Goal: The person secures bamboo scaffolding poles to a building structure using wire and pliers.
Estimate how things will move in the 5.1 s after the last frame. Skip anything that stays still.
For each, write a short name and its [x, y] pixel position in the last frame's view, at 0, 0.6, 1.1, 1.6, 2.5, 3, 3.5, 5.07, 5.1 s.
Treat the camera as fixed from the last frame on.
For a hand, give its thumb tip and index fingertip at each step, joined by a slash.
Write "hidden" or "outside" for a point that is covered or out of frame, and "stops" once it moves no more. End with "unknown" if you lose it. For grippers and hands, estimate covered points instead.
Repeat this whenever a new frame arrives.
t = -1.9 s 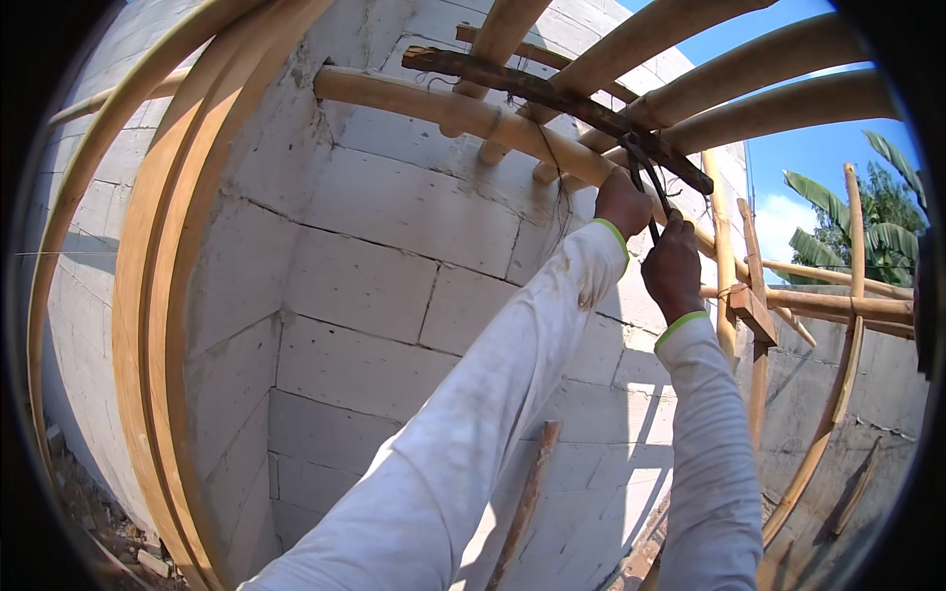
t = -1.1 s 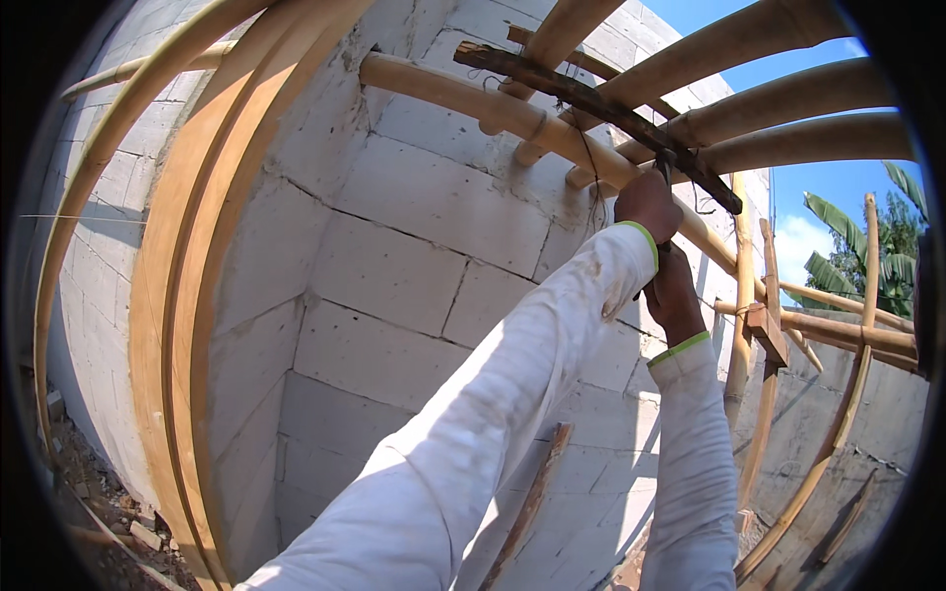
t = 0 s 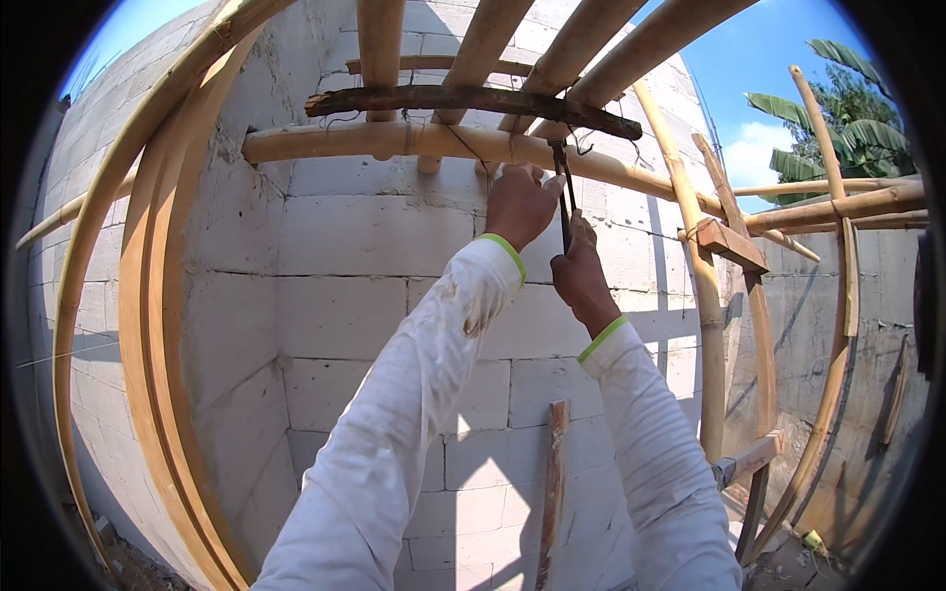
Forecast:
black long-handled pliers: [566, 202] [612, 183] [608, 178] [602, 169] [592, 194] [588, 189] [607, 178] stops
left hand: [565, 183]/[543, 183] [574, 137]/[568, 140] [570, 132]/[567, 137] [564, 125]/[566, 134] [554, 133]/[557, 134] [556, 139]/[555, 142] [561, 135]/[565, 136] [582, 125]/[591, 129] [586, 123]/[594, 127]
right hand: [564, 260]/[579, 212] [621, 233]/[612, 223] [625, 223]/[621, 215] [632, 221]/[610, 199] [590, 217]/[588, 218] [591, 217]/[585, 224] [613, 214]/[619, 214] [620, 205]/[604, 201] [621, 204]/[605, 201]

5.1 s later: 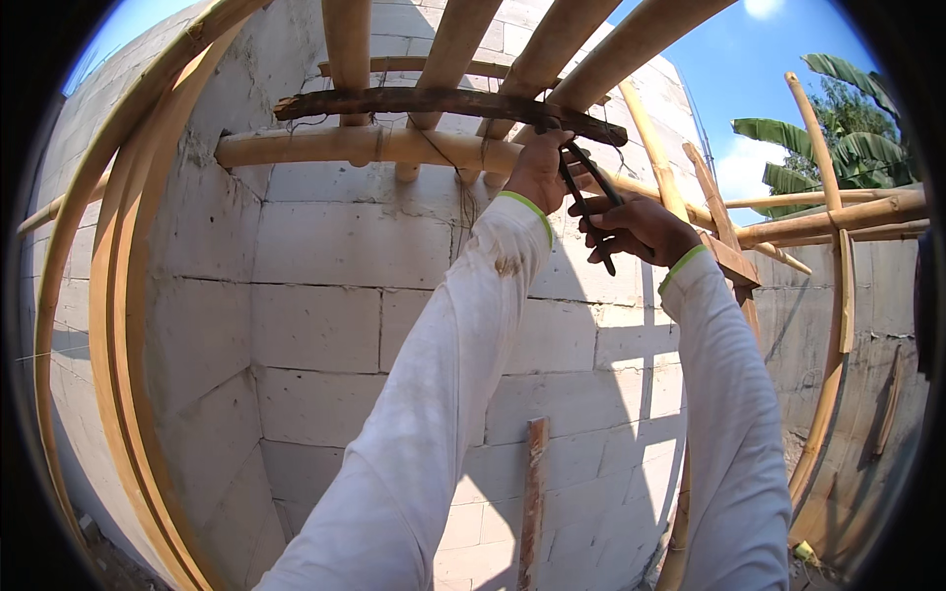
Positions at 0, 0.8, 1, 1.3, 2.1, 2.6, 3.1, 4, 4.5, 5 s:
black long-handled pliers: [585, 186] [578, 188] [568, 203] [573, 197] [584, 157] [584, 155] [594, 157] [576, 187] [572, 181] [592, 159]
left hand: [561, 129]/[570, 133] [583, 143]/[583, 154] [580, 141]/[572, 162] [583, 141]/[578, 156] [572, 137]/[569, 152] [570, 141]/[569, 148] [584, 145]/[566, 156] [569, 142]/[532, 141] [594, 153]/[587, 165] [499, 121]/[491, 105]
right hand: [595, 215]/[578, 211] [599, 232]/[616, 213] [568, 249]/[564, 244] [576, 237]/[553, 225] [609, 201]/[618, 178] [574, 197]/[593, 169] [622, 184]/[631, 181] [567, 205]/[564, 217] [551, 212]/[585, 195] [621, 189]/[633, 184]

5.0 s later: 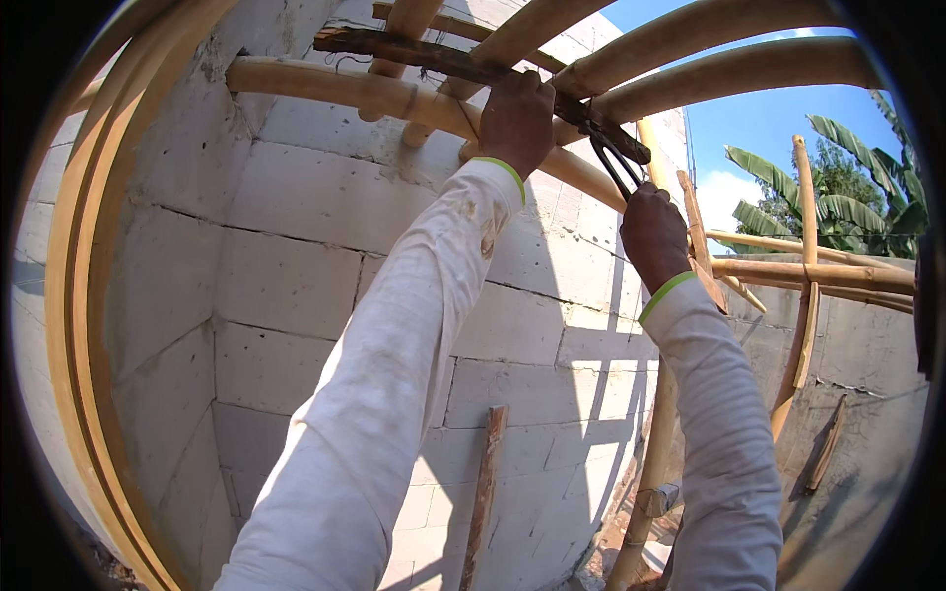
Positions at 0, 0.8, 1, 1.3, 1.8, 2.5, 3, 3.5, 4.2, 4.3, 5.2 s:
black long-handled pliers: [619, 170] [630, 164] [631, 163] [588, 191] [588, 199] [628, 315] [657, 198] [655, 197] [659, 211] [656, 211] [636, 212]
left hand: [546, 111]/[542, 93] [526, 107]/[528, 72] [525, 107]/[529, 72] [530, 108]/[531, 73] [533, 117]/[533, 75] [562, 131]/[561, 81] [536, 134]/[540, 87] [531, 140]/[539, 88] [520, 123]/[541, 86] [519, 121]/[540, 87] [576, 141]/[569, 120]
right hand: [640, 204]/[651, 202] [660, 196]/[659, 189] [655, 201]/[653, 198] [576, 209]/[568, 214] [585, 216]/[575, 224] [625, 330]/[609, 321] [663, 240]/[683, 220] [658, 227]/[686, 210] [660, 228]/[660, 224] [661, 233]/[660, 227] [640, 216]/[614, 211]

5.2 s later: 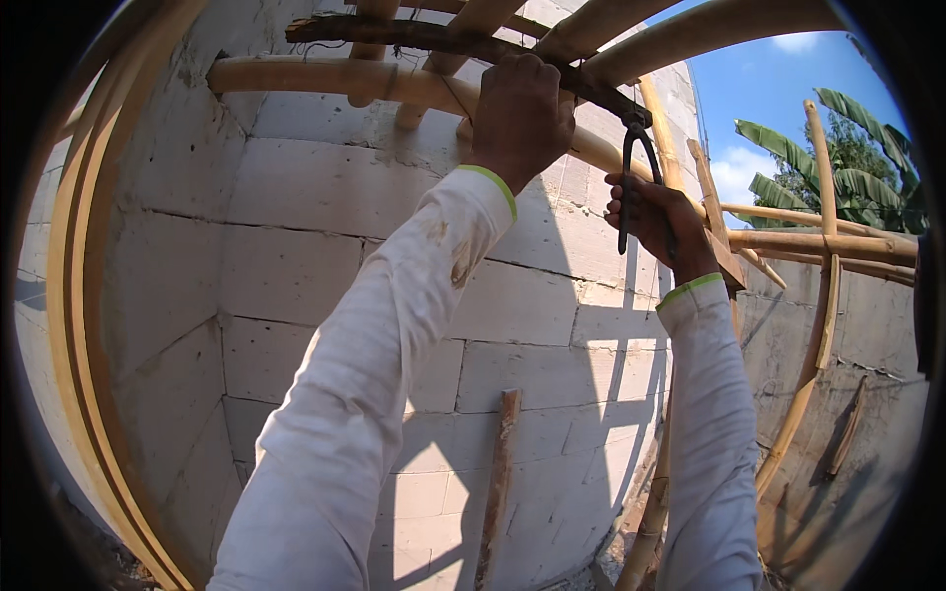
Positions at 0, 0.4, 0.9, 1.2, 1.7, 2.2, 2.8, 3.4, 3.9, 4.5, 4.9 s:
black long-handled pliers: [639, 177] [635, 176] [673, 172] [663, 161] [674, 163] [648, 183] [651, 188] [524, 416] [455, 155] [405, 101] [395, 114]
left hand: [565, 104]/[556, 82] [639, 145]/[640, 158] [659, 159]/[642, 172] [525, 79]/[517, 44] stops
right hand: [643, 180]/[615, 177] [631, 171]/[629, 188] [671, 207]/[699, 174] [678, 192]/[689, 190] [701, 196]/[699, 184] [637, 202]/[631, 199] [645, 197]/[637, 204] [533, 433]/[509, 411] [448, 172]/[438, 166] [397, 96]/[367, 105] [377, 103]/[371, 124]

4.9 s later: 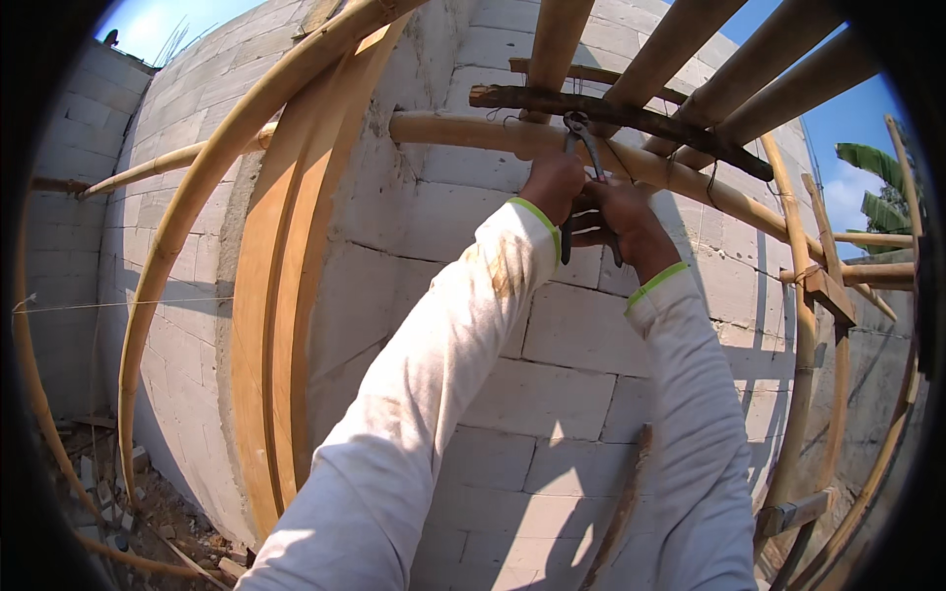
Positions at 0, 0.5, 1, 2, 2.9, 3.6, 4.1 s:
black long-handled pliers: [585, 180] [609, 181] [599, 176] [598, 173] [593, 182] [456, 204] [444, 209]
left hand: [578, 163]/[584, 172] [619, 183]/[625, 183] [606, 170]/[608, 177] [625, 163]/[623, 170] [599, 151]/[601, 165] [483, 133]/[478, 150] [476, 140]/[470, 160]
right hand: [580, 175]/[570, 190] [599, 241]/[648, 192] [600, 238]/[638, 196] [593, 235]/[621, 224] [586, 231]/[617, 195] [597, 71]/[595, 57] [635, 94]/[616, 84]

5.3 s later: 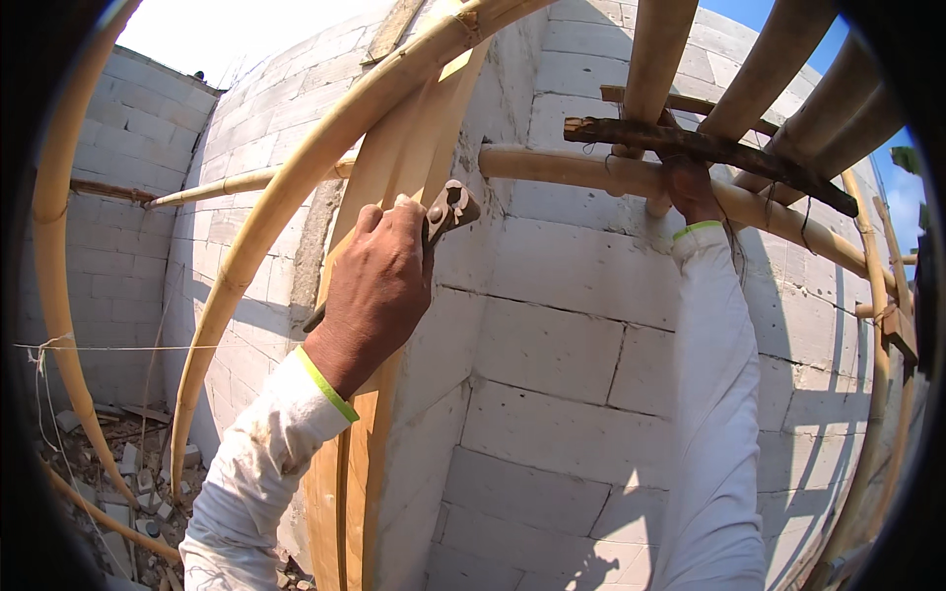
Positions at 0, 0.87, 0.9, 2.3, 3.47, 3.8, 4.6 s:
black long-handled pliers: [402, 251] [600, 71] [607, 71] [546, 265] [649, 275] [672, 264] [706, 252]
left hand: [426, 233]/[414, 213] [675, 20]/[645, 42] [668, 14]/[643, 41] [579, 175]/[569, 198] [595, 141]/[586, 139] [596, 150]/[589, 151] [610, 161]/[602, 154]
right hand: [664, 132]/[664, 116] [663, 95]/[650, 86] [665, 97]/[652, 88] [580, 339]/[591, 272] [643, 307]/[634, 286] [641, 289]/[634, 277] [686, 246]/[684, 255]

